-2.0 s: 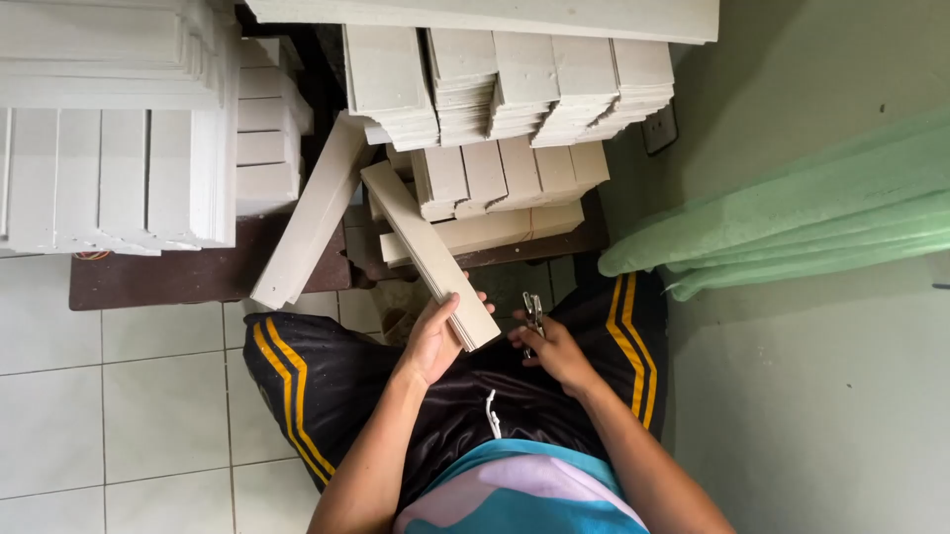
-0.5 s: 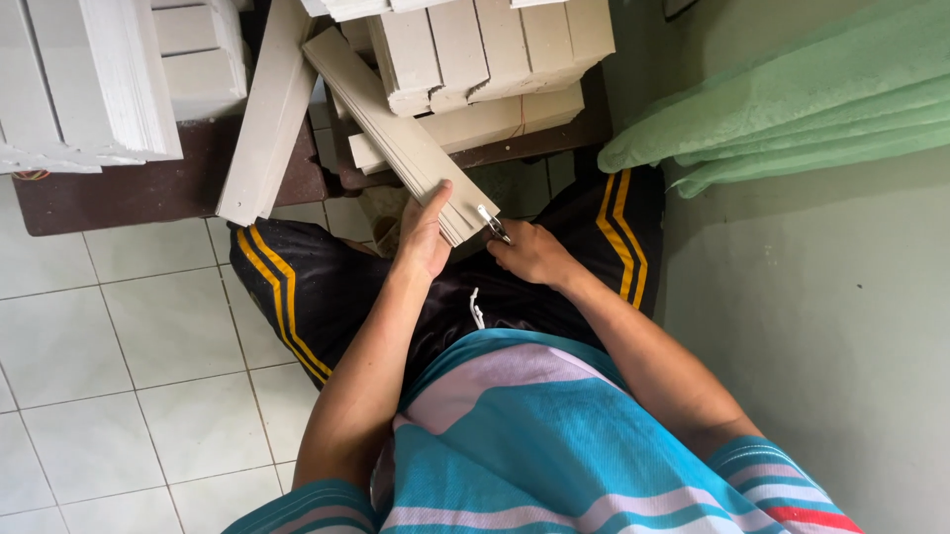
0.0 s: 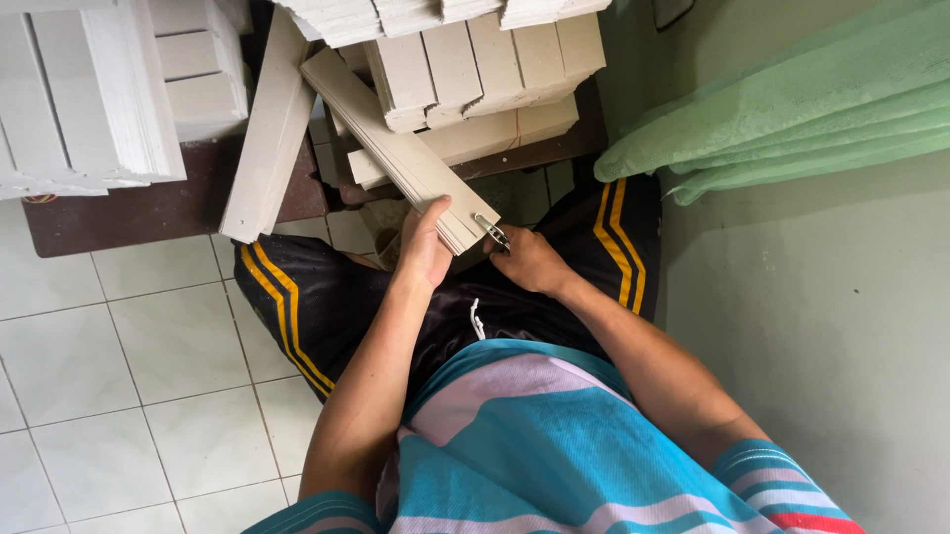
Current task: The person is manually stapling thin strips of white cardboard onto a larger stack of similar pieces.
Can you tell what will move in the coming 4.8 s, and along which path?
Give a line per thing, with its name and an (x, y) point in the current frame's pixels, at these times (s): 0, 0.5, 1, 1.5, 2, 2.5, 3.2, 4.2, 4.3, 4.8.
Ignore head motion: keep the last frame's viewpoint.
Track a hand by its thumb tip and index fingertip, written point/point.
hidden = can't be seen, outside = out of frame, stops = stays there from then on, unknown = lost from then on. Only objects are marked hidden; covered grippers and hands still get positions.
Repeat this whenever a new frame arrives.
right hand: (488, 257)/(492, 255) (503, 244)/(511, 228) (497, 249)/(505, 261) (483, 253)/(492, 267) (489, 254)/(485, 252) (499, 245)/(504, 245) (489, 251)/(495, 258) (496, 251)/(506, 254) (490, 257)/(501, 263) (484, 256)/(489, 270)

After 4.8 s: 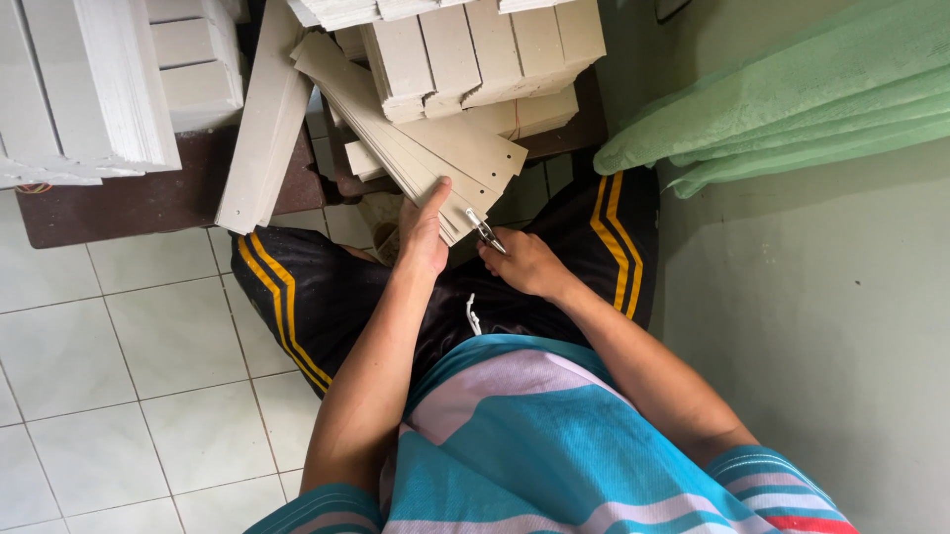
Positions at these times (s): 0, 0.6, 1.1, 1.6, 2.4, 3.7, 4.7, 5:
left hand: (448, 182)/(431, 180) (442, 185)/(428, 178) (430, 173)/(428, 165) (436, 187)/(428, 184) (440, 185)/(427, 184) (437, 186)/(427, 180) (442, 186)/(428, 183) (432, 180)/(429, 174)
right hand: (481, 248)/(487, 263) (486, 245)/(489, 239) (493, 243)/(502, 246) (496, 246)/(501, 245) (478, 251)/(482, 259) (491, 244)/(499, 251) (490, 239)/(504, 235) (485, 241)/(494, 250)

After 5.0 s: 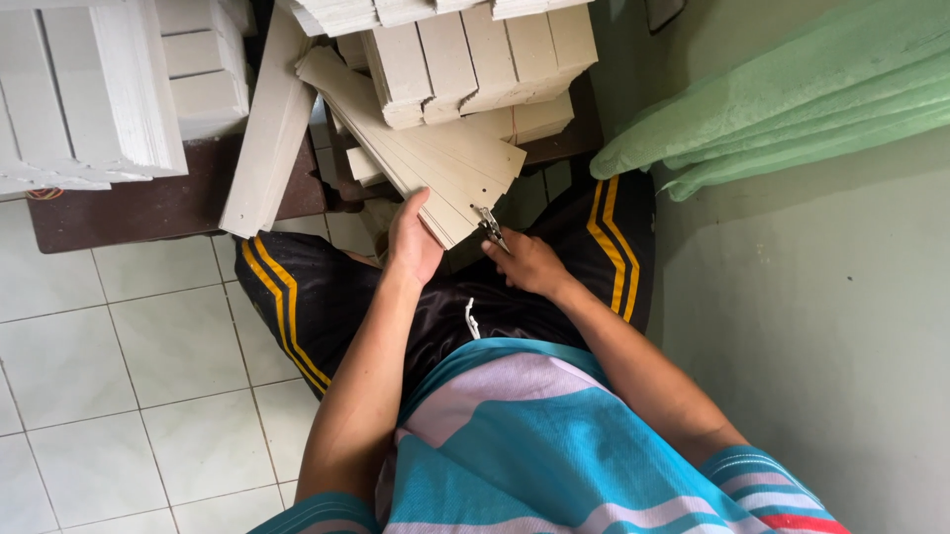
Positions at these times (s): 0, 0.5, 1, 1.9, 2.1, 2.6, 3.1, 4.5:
metal hole punch pliers: (491, 228) (498, 235) (491, 238) (484, 227) (486, 227) (486, 237) (475, 239) (488, 241)
right hand: (485, 244)/(494, 254) (498, 247)/(507, 260) (482, 253)/(487, 267) (482, 248)/(496, 238) (484, 246)/(490, 233) (482, 251)/(488, 264) (460, 258)/(465, 256) (484, 252)/(493, 265)

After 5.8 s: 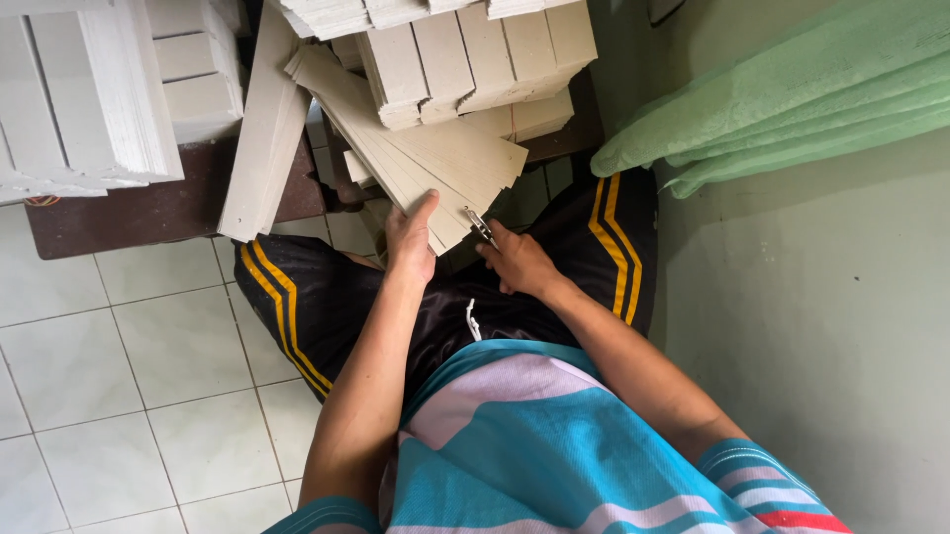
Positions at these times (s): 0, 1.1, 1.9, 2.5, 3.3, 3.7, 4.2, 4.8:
right hand: (482, 250)/(483, 243) (476, 249)/(487, 246) (485, 255)/(495, 266) (482, 259)/(489, 271) (473, 257)/(476, 250) (480, 253)/(486, 260) (464, 258)/(471, 267) (478, 254)/(490, 245)

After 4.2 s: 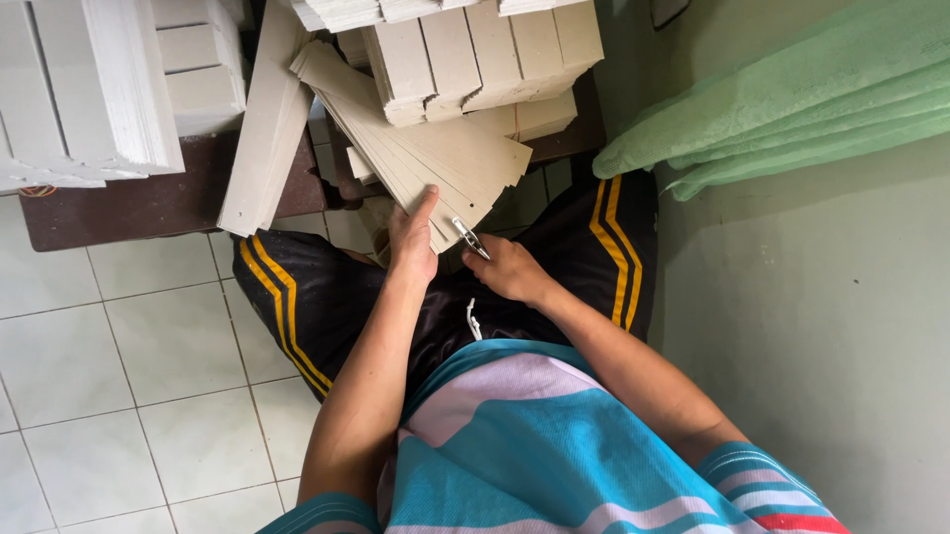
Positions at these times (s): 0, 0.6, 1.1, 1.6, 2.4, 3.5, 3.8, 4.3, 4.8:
left hand: (436, 192)/(423, 191) (432, 198)/(420, 194) (437, 193)/(423, 193) (436, 186)/(424, 184) (407, 174)/(418, 172) (424, 194)/(413, 196) (424, 191)/(415, 191) (429, 199)/(416, 193) (432, 194)/(417, 193)
right hand: (466, 256)/(472, 266) (480, 252)/(491, 244) (472, 264)/(486, 272) (458, 263)/(459, 260) (481, 249)/(491, 259) (464, 257)/(471, 268) (457, 265)/(460, 260) (473, 251)/(484, 246) (473, 260)/(486, 266)

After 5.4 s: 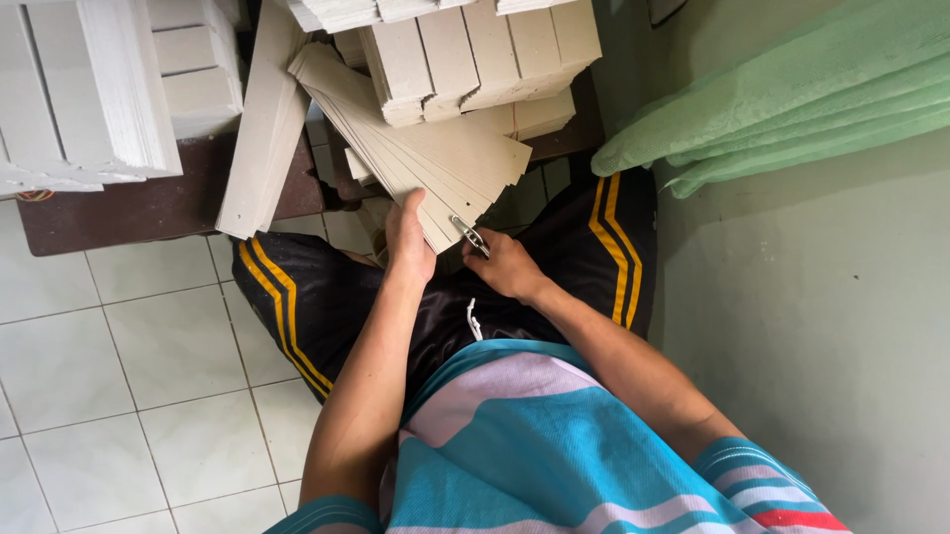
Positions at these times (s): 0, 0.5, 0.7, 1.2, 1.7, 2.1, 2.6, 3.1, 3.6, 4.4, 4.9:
right hand: (464, 260)/(464, 253) (477, 248)/(482, 245) (475, 259)/(488, 263) (475, 261)/(479, 270) (455, 263)/(456, 260) (471, 256)/(475, 248) (474, 256)/(485, 264) (473, 261)/(486, 272) (453, 262)/(459, 263) (475, 255)/(481, 261) (459, 263)/(464, 275)

